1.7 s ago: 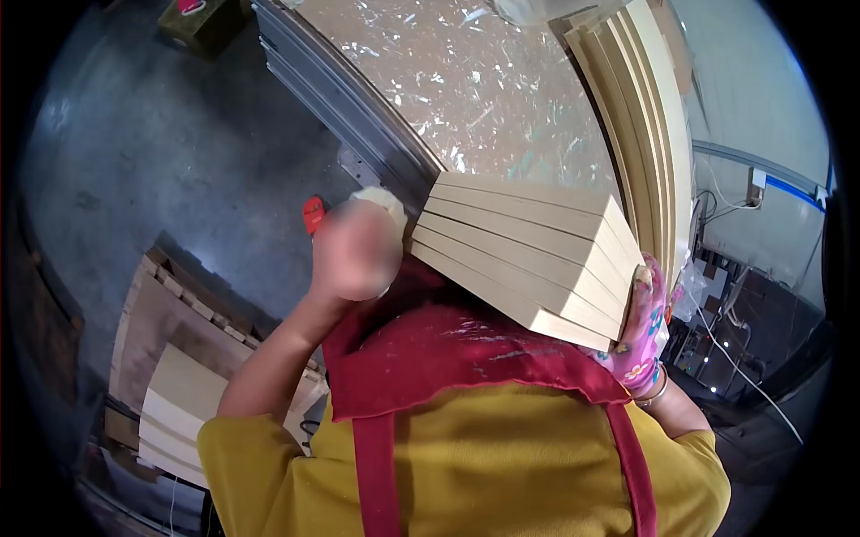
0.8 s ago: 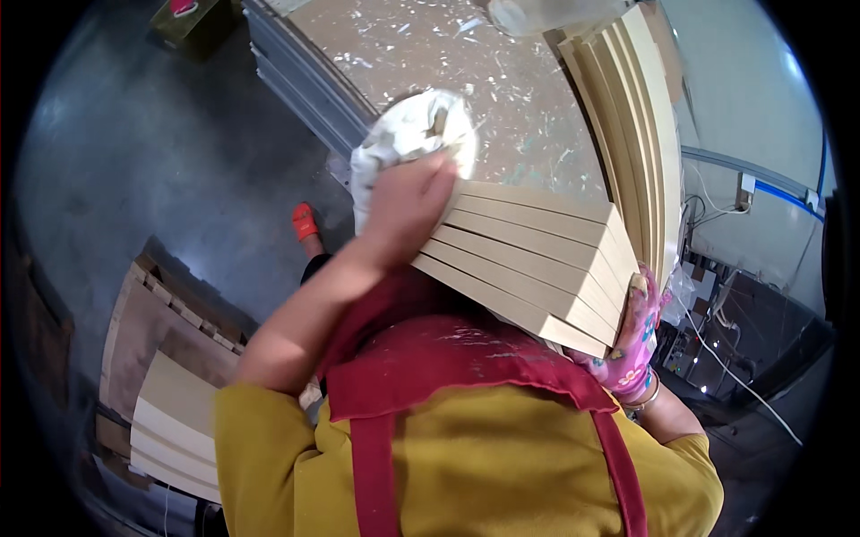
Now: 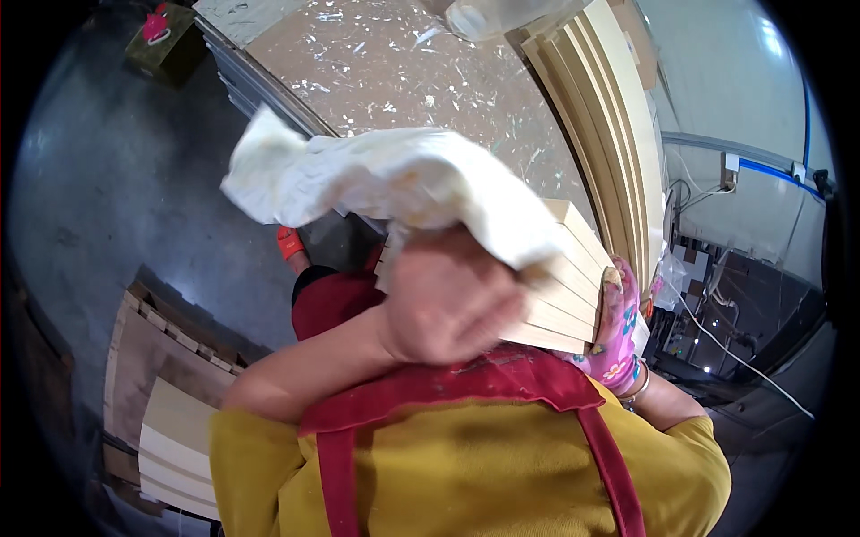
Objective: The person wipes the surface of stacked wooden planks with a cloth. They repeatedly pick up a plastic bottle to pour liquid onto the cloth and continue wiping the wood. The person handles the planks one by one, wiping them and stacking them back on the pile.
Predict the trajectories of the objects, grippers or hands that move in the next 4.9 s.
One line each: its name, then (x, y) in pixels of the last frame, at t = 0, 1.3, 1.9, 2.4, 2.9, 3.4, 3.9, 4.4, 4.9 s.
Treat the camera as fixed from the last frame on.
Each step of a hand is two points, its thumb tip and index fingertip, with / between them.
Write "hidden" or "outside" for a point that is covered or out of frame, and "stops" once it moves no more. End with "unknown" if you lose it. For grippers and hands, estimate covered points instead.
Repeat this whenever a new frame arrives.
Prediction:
white cloth: (403, 177) (321, 254) (363, 286) (339, 255) (410, 129) (403, 105) (496, 144) (507, 107) (640, 141)
bundle of light wooden planks: (554, 282) (515, 267) (511, 265) (515, 263) (598, 302) (595, 312) (601, 329) stops
left hand: (523, 299)/(507, 280) (313, 237)/(332, 236) (389, 259)/(392, 244) (363, 233)/(374, 227) (471, 183)/(482, 150) (459, 177)/(471, 146) (611, 222)/(600, 196) (639, 199)/(611, 182) (718, 195)/(701, 187)
right hand: (547, 345)/(604, 275) (559, 335)/(614, 270) (568, 325)/(607, 262) (548, 337)/(599, 269) (545, 335)/(598, 258) (539, 345)/(600, 273) (536, 348)/(607, 277) (575, 343)/(627, 297) (579, 347)/(634, 301)

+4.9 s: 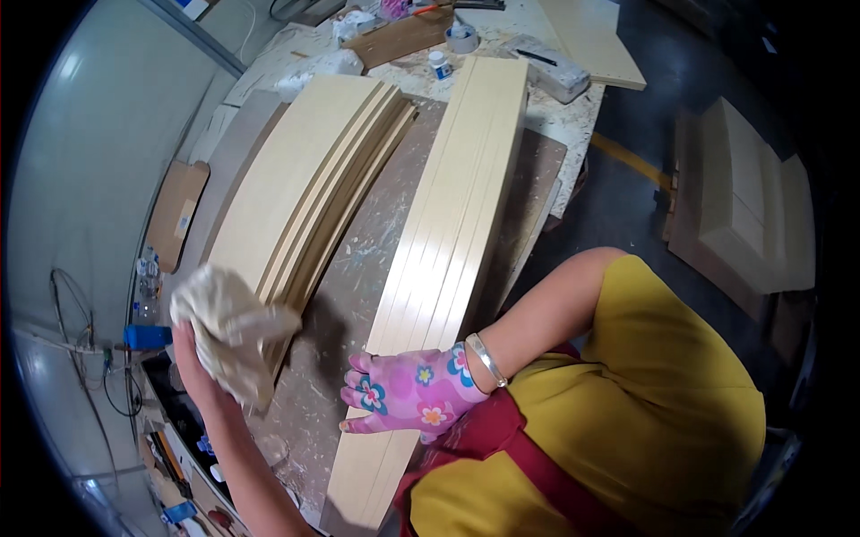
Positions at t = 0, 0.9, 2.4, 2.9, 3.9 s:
white cloth: (231, 329) (236, 255) stops
bundle of light wooden planks: (433, 275) (405, 392) (427, 259) (422, 252) (362, 318)
left hand: (175, 330)/(190, 304) (203, 375)/(192, 363) (319, 468)/(268, 428) (331, 469)/(277, 417) (371, 393)/(302, 344)
right hand: (421, 435)/(342, 426) (412, 419)/(359, 420) (410, 299)/(347, 249) (515, 77)/(485, 77) (464, 176)/(438, 129)

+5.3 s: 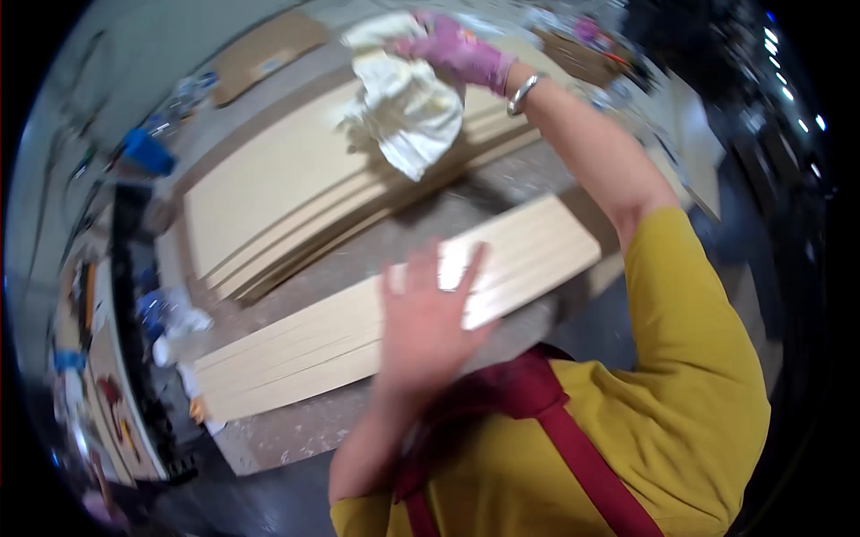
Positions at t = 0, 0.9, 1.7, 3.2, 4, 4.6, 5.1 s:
white cloth: (403, 105) (521, 160) (519, 164) (508, 161) (500, 153) (498, 150) (582, 99)
bundle of light wooden planks: (396, 311) (439, 290) (439, 290) (439, 290) (439, 290) (439, 290) (448, 258)
clear plastic bottle with white cap: (183, 348) (183, 348) (135, 341) (447, 67) (433, 42) stops
left hand: (492, 318)/(480, 243) (181, 348)/(160, 321) (136, 342)/(114, 329) (430, 63)/(455, 54) (438, 62)/(421, 34) (488, 276)/(421, 180) (464, 317)/(444, 226)
right hand: (403, 57)/(401, 34) (530, 131)/(507, 118) (523, 139)/(495, 132) (526, 118)/(505, 120) (518, 111)/(494, 115) (510, 112)/(494, 117) (632, 47)/(605, 29)

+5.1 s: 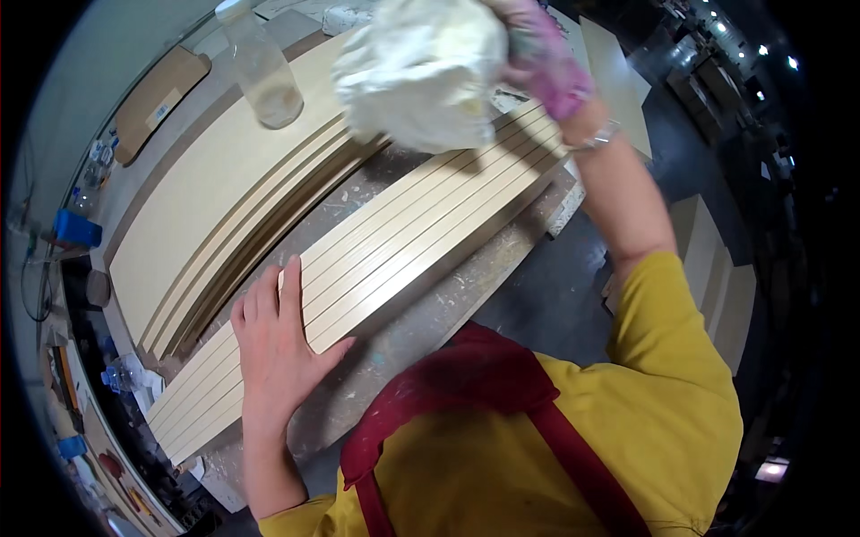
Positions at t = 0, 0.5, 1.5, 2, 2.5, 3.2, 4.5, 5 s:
white cloth: (419, 74) (511, 138) (537, 162) (521, 161) (509, 150) (534, 162) (584, 164) (536, 183)
bundle of light wooden planks: (376, 255) (375, 243) (395, 247) (362, 236) (360, 233) (358, 230) (361, 232) (351, 243)
left hand: (342, 341)/(292, 260) (336, 328)/(290, 249) (348, 343)/(300, 272) (337, 322)/(289, 250) unknown
right hand: outside (501, 176)/(493, 164) (497, 210)/(495, 188) (441, 227)/(422, 206) (445, 205)/(447, 197) (461, 194)/(458, 179) (503, 194)/(498, 175) (482, 233)/(470, 202)

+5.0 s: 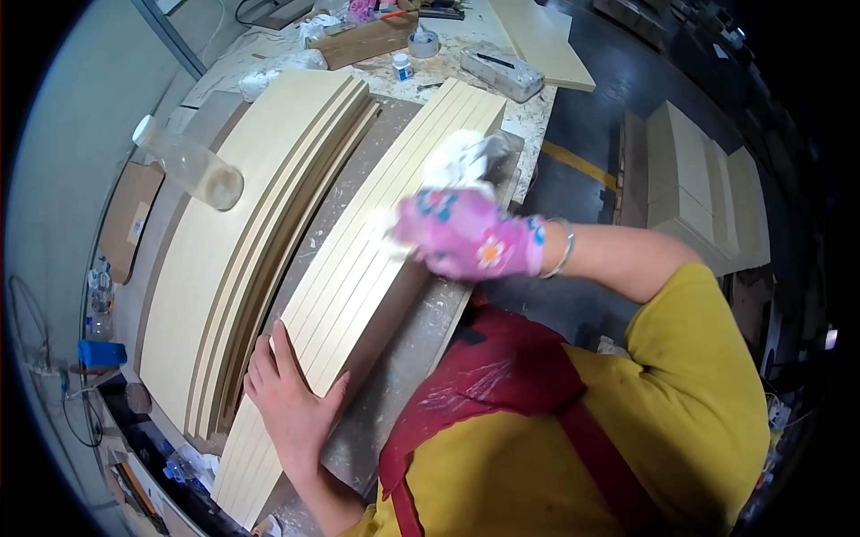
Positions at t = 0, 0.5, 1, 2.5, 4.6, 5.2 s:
white cloth: (457, 168) (454, 177) (443, 186) (397, 281) (251, 440) (277, 432)
bundle of light wooden planks: (349, 282) (340, 301) (350, 293) (282, 401) (277, 393) (277, 416)
left hand: (337, 380)/(273, 329) (339, 376)/(276, 326) (343, 377)/(278, 329) (306, 427)/(236, 399) (268, 498)/(214, 474) (282, 500)/(220, 476)
right hand: (426, 236)/(403, 213) (462, 189)/(454, 176) (444, 236)/(426, 215) (392, 289)/(375, 272) (282, 508)/(270, 508) (284, 488)/(272, 485)

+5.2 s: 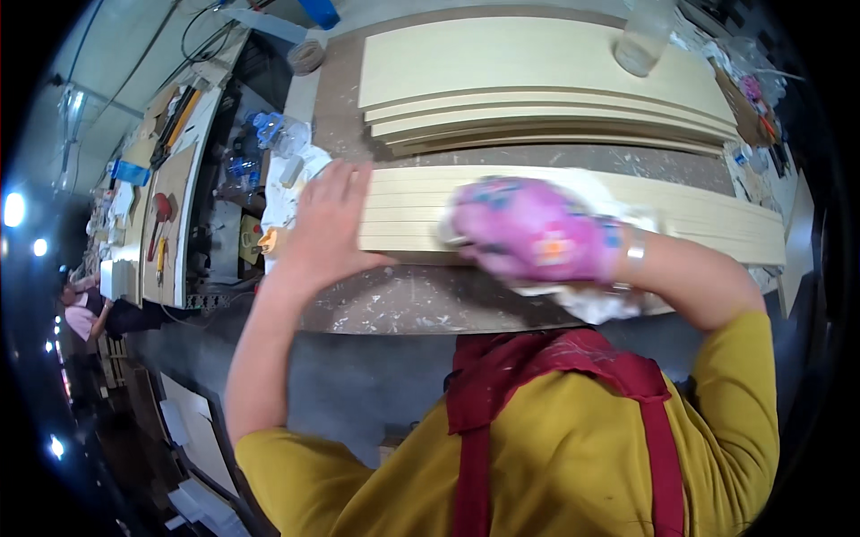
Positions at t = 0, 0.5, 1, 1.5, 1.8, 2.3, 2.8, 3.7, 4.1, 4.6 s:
white cloth: (585, 215) (491, 154) (447, 161) (566, 172) (798, 213) (726, 277) (746, 237) (748, 251) (727, 219) (714, 273)
bundle of light wooden planks: (537, 201) (470, 194) (468, 197) (522, 215) (614, 217) (696, 222) (653, 232) (694, 244) (659, 245) (602, 275)
left hand: (389, 253)/(379, 163) (579, 257)/(598, 226) (573, 248)/(561, 221) (566, 261)/(573, 182) (564, 259)/(582, 179) (645, 264)/(680, 189) (617, 273)/(646, 184) (686, 282)/(695, 201) (621, 272)/(635, 191) (605, 262)/(645, 213)
right hand: (473, 251)/(462, 235) (409, 247)/(378, 231) (395, 264)/(375, 256) (527, 152)/(501, 147) (818, 184)/(814, 177) (740, 211)/(740, 202) (755, 228)/(751, 220) (757, 240)/(750, 226) (739, 215)/(728, 219) (721, 281)/(719, 278)

